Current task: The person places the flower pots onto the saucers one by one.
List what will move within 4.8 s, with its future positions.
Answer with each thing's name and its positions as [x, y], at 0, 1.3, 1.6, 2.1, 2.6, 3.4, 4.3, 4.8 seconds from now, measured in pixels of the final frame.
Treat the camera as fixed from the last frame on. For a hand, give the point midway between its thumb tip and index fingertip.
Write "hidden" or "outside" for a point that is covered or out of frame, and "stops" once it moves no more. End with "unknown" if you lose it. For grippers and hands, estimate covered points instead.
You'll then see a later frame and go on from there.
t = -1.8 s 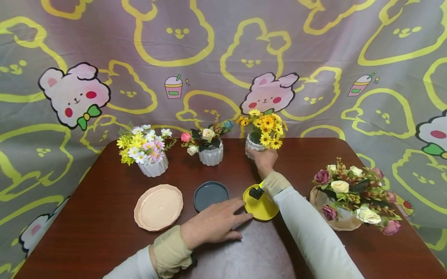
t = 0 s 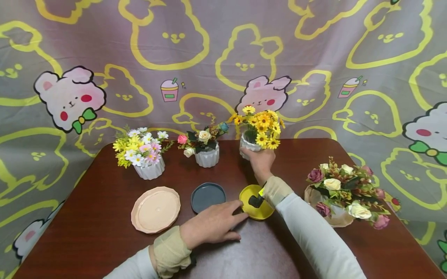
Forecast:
white pot of yellow daisies: [256, 134] [256, 138] [257, 139] [258, 139] [259, 141] [259, 145] [259, 151] [259, 154]
right hand: [251, 142] [250, 146] [250, 148] [252, 150] [252, 152] [251, 156] [251, 164] [252, 167]

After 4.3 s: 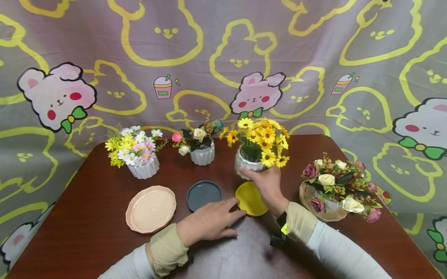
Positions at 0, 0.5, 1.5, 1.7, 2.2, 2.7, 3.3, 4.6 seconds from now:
white pot of yellow daisies: [255, 148] [255, 151] [259, 157] [259, 159] [263, 163] [266, 165] [265, 168] [264, 173]
right hand: [247, 162] [248, 164] [252, 170] [253, 171] [258, 175] [260, 175] [260, 178] [259, 184]

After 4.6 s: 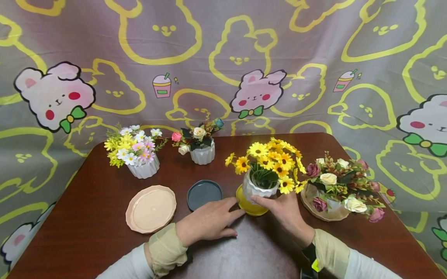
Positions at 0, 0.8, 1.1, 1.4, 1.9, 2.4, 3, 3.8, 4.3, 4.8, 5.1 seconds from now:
white pot of yellow daisies: [264, 172] [262, 175] [261, 176] [261, 177] [260, 177] [259, 177] stops
right hand: [259, 184] [258, 187] [257, 188] [256, 189] [256, 189] [255, 189] [255, 190] [255, 191] stops

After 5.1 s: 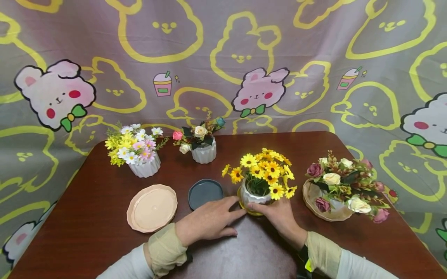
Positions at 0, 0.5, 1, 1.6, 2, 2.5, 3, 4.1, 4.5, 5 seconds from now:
white pot of yellow daisies: [258, 179] [258, 179] [258, 180] [258, 179] [258, 179] [258, 179] [258, 179] [264, 180] stops
yellow saucer: [255, 201] [255, 201] [255, 201] [255, 201] [255, 201] [255, 201] [255, 201] [261, 201] stops
right hand: [255, 194] [256, 194] [255, 193] [258, 197] [263, 196] [269, 204] [271, 211] [278, 215] [282, 216] [283, 216]

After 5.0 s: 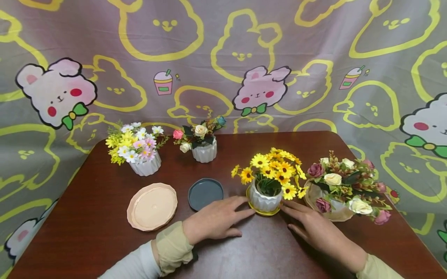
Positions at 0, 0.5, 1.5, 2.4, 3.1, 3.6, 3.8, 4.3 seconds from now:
left hand: [249, 223] [242, 218] [196, 167] [200, 151] [209, 148] [206, 143] [206, 143] [203, 142]
right hand: [283, 216] [280, 225] [222, 230] [218, 225] [221, 225] unknown

